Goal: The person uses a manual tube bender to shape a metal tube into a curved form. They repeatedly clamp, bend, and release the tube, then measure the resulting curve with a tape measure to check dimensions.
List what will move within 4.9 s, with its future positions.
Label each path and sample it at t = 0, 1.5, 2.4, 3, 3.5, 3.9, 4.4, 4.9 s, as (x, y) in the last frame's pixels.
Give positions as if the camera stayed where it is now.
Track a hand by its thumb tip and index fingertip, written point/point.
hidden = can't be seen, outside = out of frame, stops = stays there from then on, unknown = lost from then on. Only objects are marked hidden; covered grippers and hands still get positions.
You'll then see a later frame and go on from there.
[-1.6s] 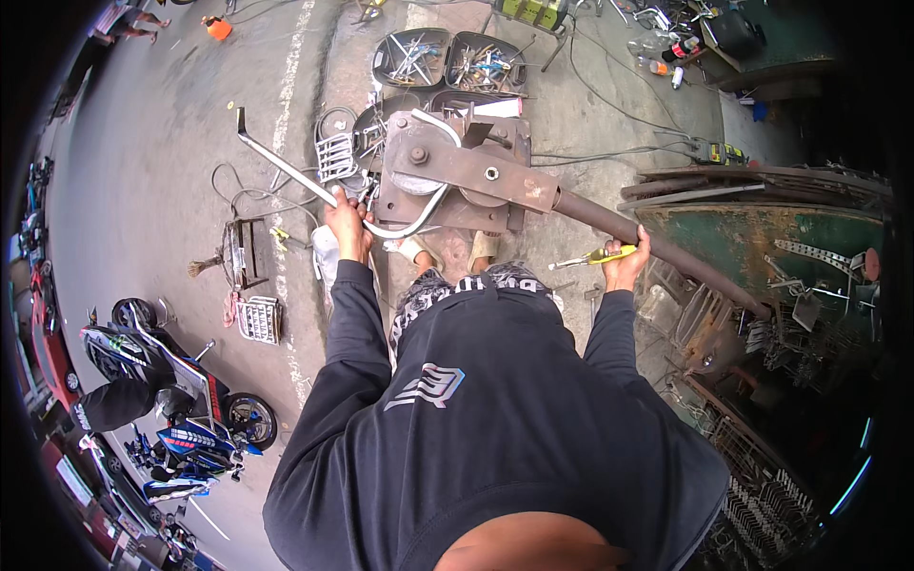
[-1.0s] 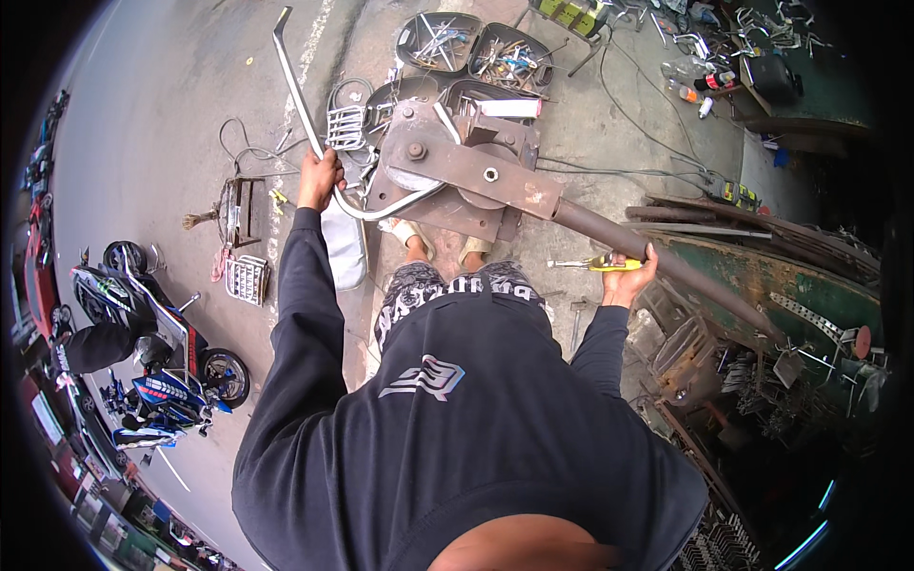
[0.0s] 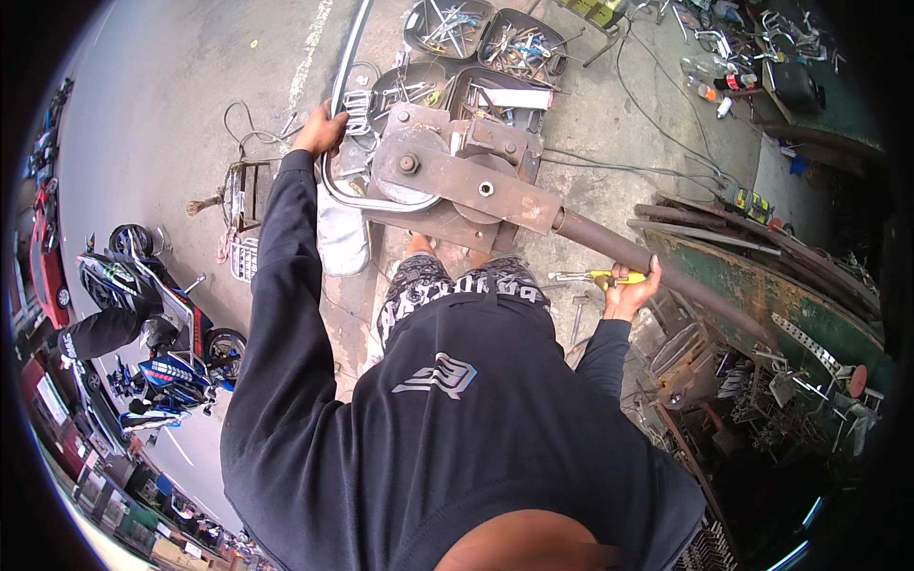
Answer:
bent silver metal tube: (326, 174) (244, 344) (347, 357) (458, 399) (508, 396) (530, 345) (519, 327) (515, 321)
rusty tube bender lever: (593, 236) (641, 233) stops
yellow utility knife: (603, 277) (491, 190) (477, 236) stops
left hand: (348, 117)/(347, 112) (198, 321)/(192, 318) (280, 374)/(295, 361) (392, 403)/(405, 387) (468, 367)/(470, 352) (478, 375)/(482, 355) (371, 267)/(385, 244) (367, 255)/(373, 229)
right hand: (659, 259)/(642, 255) (535, 234)/(526, 224) (408, 325)/(396, 322) (527, 388)/(517, 368) (483, 463)/(507, 429) (512, 365)/(499, 350) (505, 336)/(499, 319) (500, 338)/(492, 324)

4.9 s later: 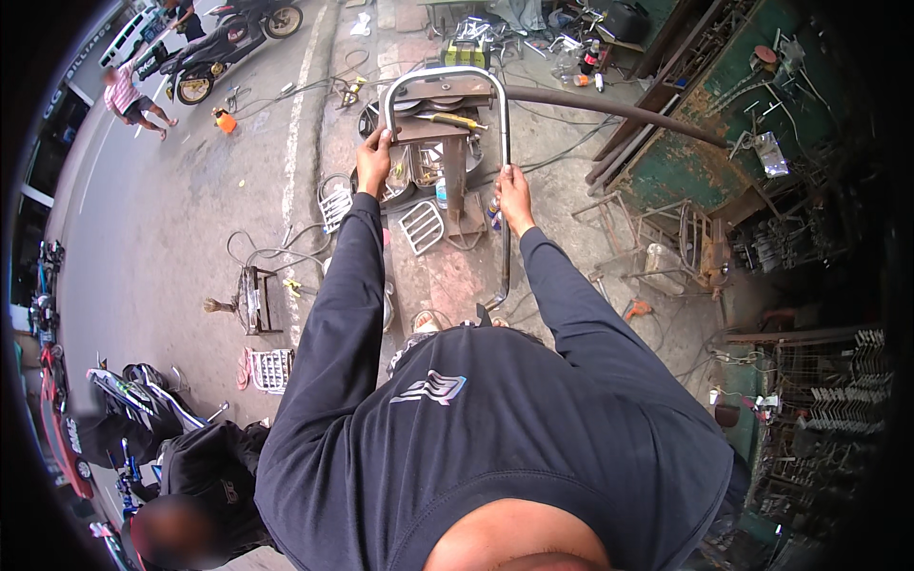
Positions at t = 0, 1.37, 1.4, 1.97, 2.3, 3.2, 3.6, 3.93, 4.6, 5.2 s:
bent silver metal tube: (504, 140) (505, 135) (505, 134) (507, 133) (507, 132) (434, 219) (376, 189) (356, 170) (343, 144) (346, 137)
left hand: (388, 131)/(388, 127) (387, 123)/(387, 117) (387, 123)/(387, 116) (390, 123)/(390, 119) (391, 123)/(392, 117) (357, 265)/(349, 262) (314, 157)/(316, 151) (320, 117)/(323, 115) (336, 90)/(340, 89) (345, 88)/(346, 86)
right hand: (506, 165)/(497, 171) (505, 159)/(494, 162) (505, 158)/(494, 162) (507, 160)/(496, 163) (507, 160)/(496, 163) (477, 178)/(460, 183) (434, 183)/(428, 186) (399, 177)/(392, 179) (372, 161)/(365, 170) (378, 148)/(372, 162)

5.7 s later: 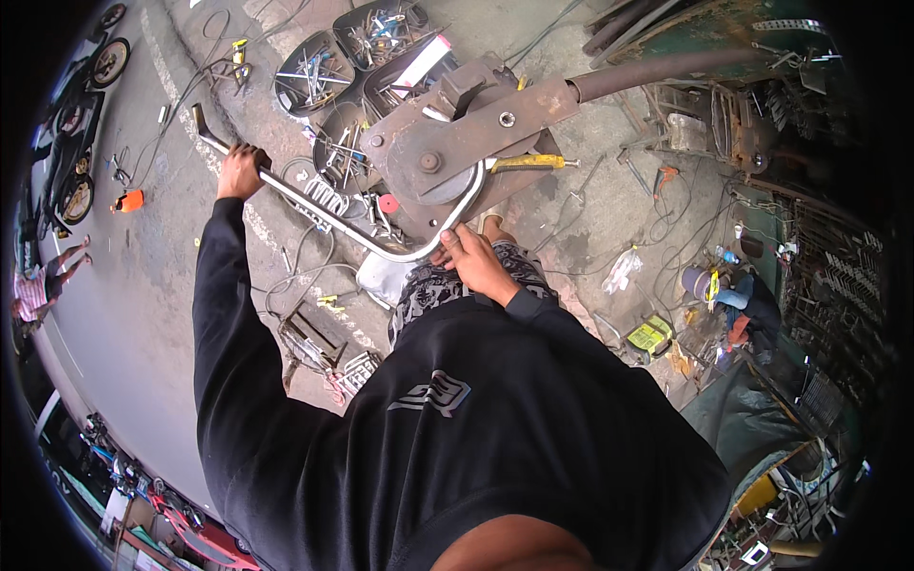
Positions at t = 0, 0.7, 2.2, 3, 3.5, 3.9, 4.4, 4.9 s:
bent silver metal tube: (357, 236) (360, 241) (375, 264) (419, 278) (442, 257) (424, 223) (416, 207) (403, 185)
rusty tube bender lever: (611, 80) (611, 80) (614, 90) (632, 129) (603, 78) (595, 73) (597, 63) (587, 51)
left hand: (259, 157)/(258, 152) (258, 178)/(253, 176) (264, 222)/(259, 225) (300, 276)/(298, 283) (347, 312)/(347, 321) (341, 300)/(339, 305) (357, 298)/(350, 297) (345, 291)/(335, 292)
right hand: (443, 229)/(437, 238) (469, 204)/(444, 225) (620, 68)/(615, 76) (635, 106)/(635, 113) (604, 55)/(605, 64) (597, 50)/(596, 56) (594, 47)/(585, 48) (587, 41)/(578, 47)

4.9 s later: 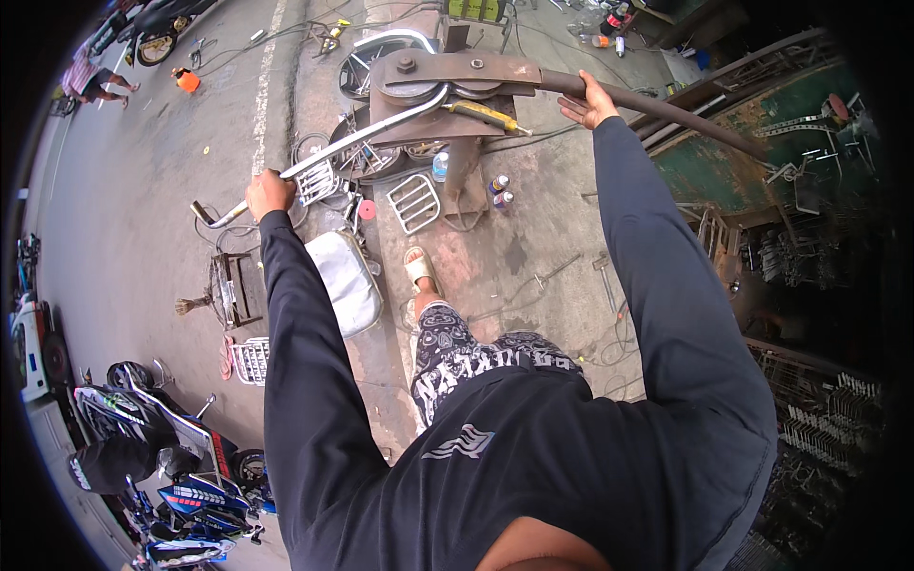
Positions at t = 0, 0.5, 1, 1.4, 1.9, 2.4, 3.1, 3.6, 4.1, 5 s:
bent silver metal tube: (383, 126) (361, 103) (357, 99) (363, 116) (392, 184) (357, 180) (332, 164) (328, 164) (324, 168) (245, 208)
rusty tube bender lever: (580, 87) (571, 73) (569, 69) (564, 77) (580, 96) (577, 106) (581, 161) (582, 118) (582, 159) (570, 108)
left hand: (284, 181)/(277, 180) (266, 172)/(255, 168) (263, 177)/(251, 173) (265, 180)/(259, 179) (285, 227)/(276, 229) (276, 177)/(290, 180) (299, 102)/(296, 101) (300, 103)/(297, 106) (297, 107)/(295, 110) (210, 139)/(206, 135)
right hand: (579, 72)/(574, 85) (573, 55)/(570, 58) (573, 51)/(571, 53) (570, 63)/(583, 79) (588, 79)/(588, 92) (611, 93)/(603, 97) (622, 154)/(617, 160) (621, 107)/(617, 113) (626, 151)/(621, 158) (612, 89)/(600, 102)

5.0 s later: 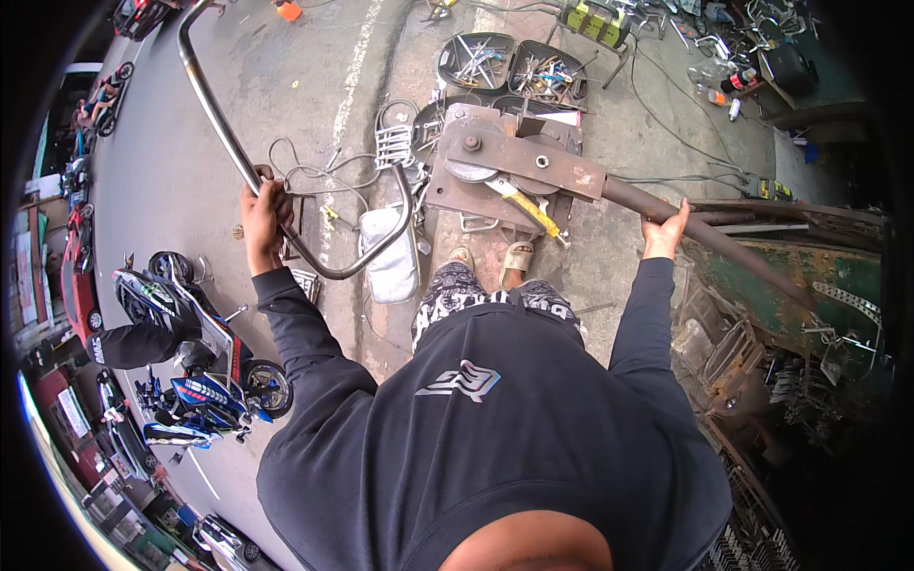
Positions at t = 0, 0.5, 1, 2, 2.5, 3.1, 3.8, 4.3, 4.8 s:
bent silver metal tube: (303, 251) (390, 206) (462, 230) (494, 140) (500, 160) (510, 165) (519, 163) (520, 165) (536, 187)
left hand: (276, 181)/(273, 174) (319, 195)/(314, 199) (453, 286)/(458, 237) (281, 132)/(295, 113) (327, 136)/(337, 127) (340, 142)/(347, 130) (347, 143)/(353, 132) (347, 147)/(355, 135) (356, 162)/(364, 148)
right hand: (686, 199)/(671, 202) (500, 158)/(492, 149) (318, 147)/(354, 84) (487, 171)/(488, 153) (496, 185)/(497, 167) (509, 188)/(502, 186) (517, 187)/(511, 180) (518, 188)/(520, 173) (531, 212)/(532, 196)

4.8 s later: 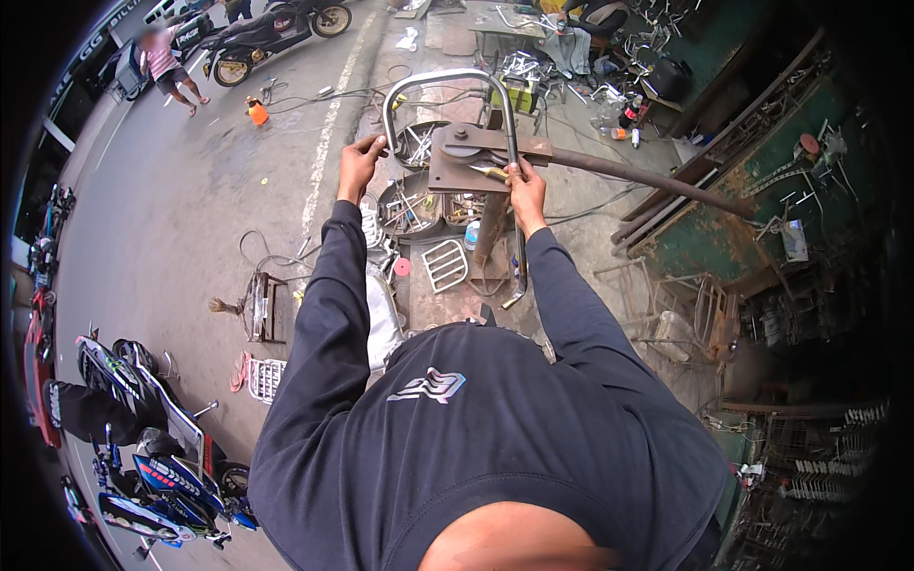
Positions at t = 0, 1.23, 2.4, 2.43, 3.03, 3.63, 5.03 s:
bent silver metal tube: (511, 141) (427, 252) (391, 172) (392, 168) (383, 186) (419, 239) (425, 191)
rusty tube bender lever: (593, 163) (593, 163) (593, 163) (593, 163) (588, 181) (587, 197) (580, 242)
left hand: (385, 139)/(386, 137) (369, 241)/(354, 225) (380, 113)/(383, 119) (383, 111)/(386, 118) (371, 116)/(374, 125) (348, 216)/(362, 220) (358, 186)/(380, 186)
right hand: (511, 163)/(508, 157) (513, 215)/(496, 231) (431, 182)/(429, 193) (431, 180)/(427, 192) (612, 170)/(605, 178) (612, 193)/(609, 199) (629, 253)/(632, 266)

